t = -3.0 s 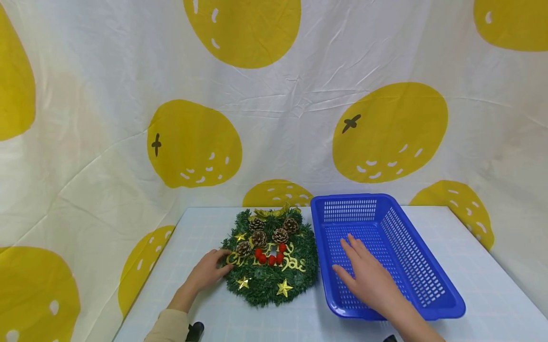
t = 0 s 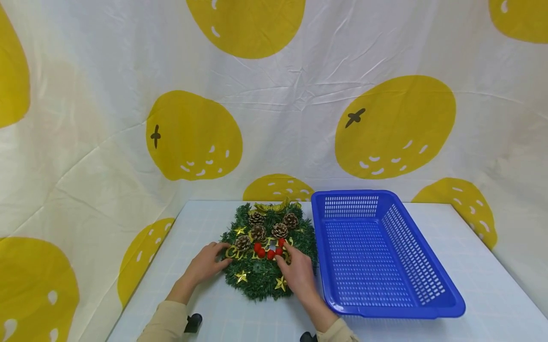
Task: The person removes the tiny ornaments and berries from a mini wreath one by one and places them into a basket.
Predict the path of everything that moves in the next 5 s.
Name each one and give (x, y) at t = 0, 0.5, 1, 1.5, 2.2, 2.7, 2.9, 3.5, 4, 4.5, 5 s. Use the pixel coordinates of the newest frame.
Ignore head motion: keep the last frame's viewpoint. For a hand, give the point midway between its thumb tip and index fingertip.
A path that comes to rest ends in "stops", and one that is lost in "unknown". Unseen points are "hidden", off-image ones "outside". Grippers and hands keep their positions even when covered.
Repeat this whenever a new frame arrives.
small red berry: (279, 252) (279, 251) (279, 251) (279, 252) (278, 252) (272, 247) (271, 241) (288, 211) (312, 184) (329, 201) (332, 213)
right hand: (279, 250) (277, 251) (276, 252) (276, 253) (275, 253) (269, 248) (268, 242) (284, 212) (309, 186) (327, 202) (326, 220)

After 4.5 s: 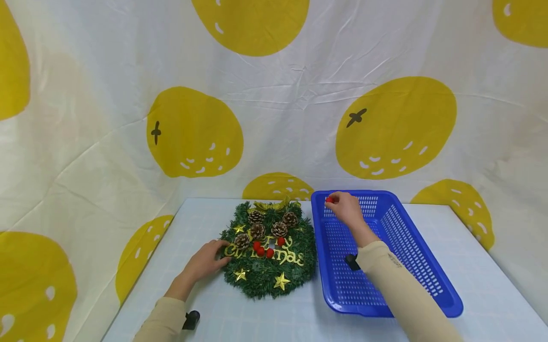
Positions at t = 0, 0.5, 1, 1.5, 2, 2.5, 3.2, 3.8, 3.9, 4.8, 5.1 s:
small red berry: (330, 200) (332, 213) (330, 219) (328, 225) stops
right hand: (327, 202) (325, 219) (325, 226) (324, 220) (312, 217) (289, 235) (266, 245) (267, 250) stops

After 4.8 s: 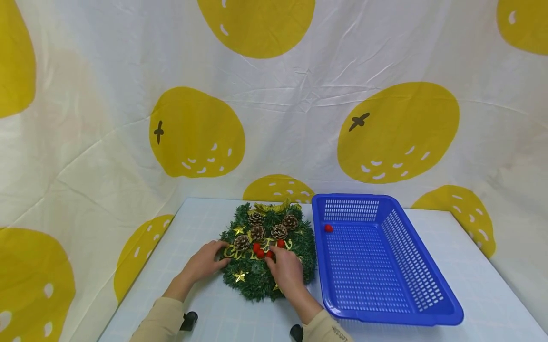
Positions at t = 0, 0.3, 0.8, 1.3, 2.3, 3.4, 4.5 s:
small red berry: (270, 254) (269, 255) (270, 249) (269, 229) (323, 190) (343, 213) (337, 231)
right hand: (264, 255) (264, 255) (264, 250) (264, 229) (321, 188) (340, 218) (335, 217)

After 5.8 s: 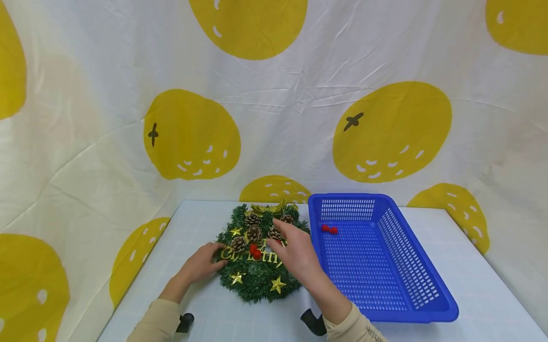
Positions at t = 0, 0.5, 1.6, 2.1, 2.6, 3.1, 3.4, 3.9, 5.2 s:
small red berry: (257, 254) (257, 254) (257, 254) (258, 254) (257, 254) (258, 253) (259, 251) (259, 243) (304, 198)
right hand: (268, 232) (261, 247) (256, 253) (255, 253) (253, 255) (253, 254) (255, 251) (254, 244) (301, 195)

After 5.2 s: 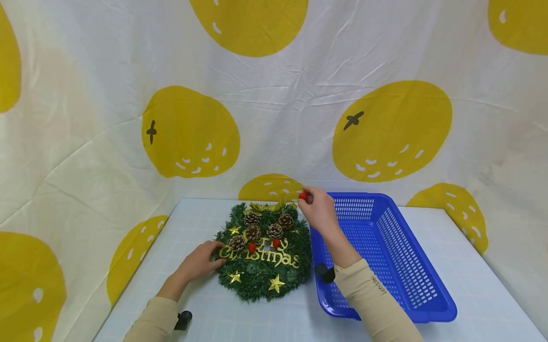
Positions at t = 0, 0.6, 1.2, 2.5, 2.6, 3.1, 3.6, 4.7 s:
small red berry: (303, 197) (325, 200) (339, 212) (341, 227) stops
right hand: (300, 194) (325, 199) (341, 213) (341, 224) (341, 222) (328, 213) (307, 210) (272, 233)

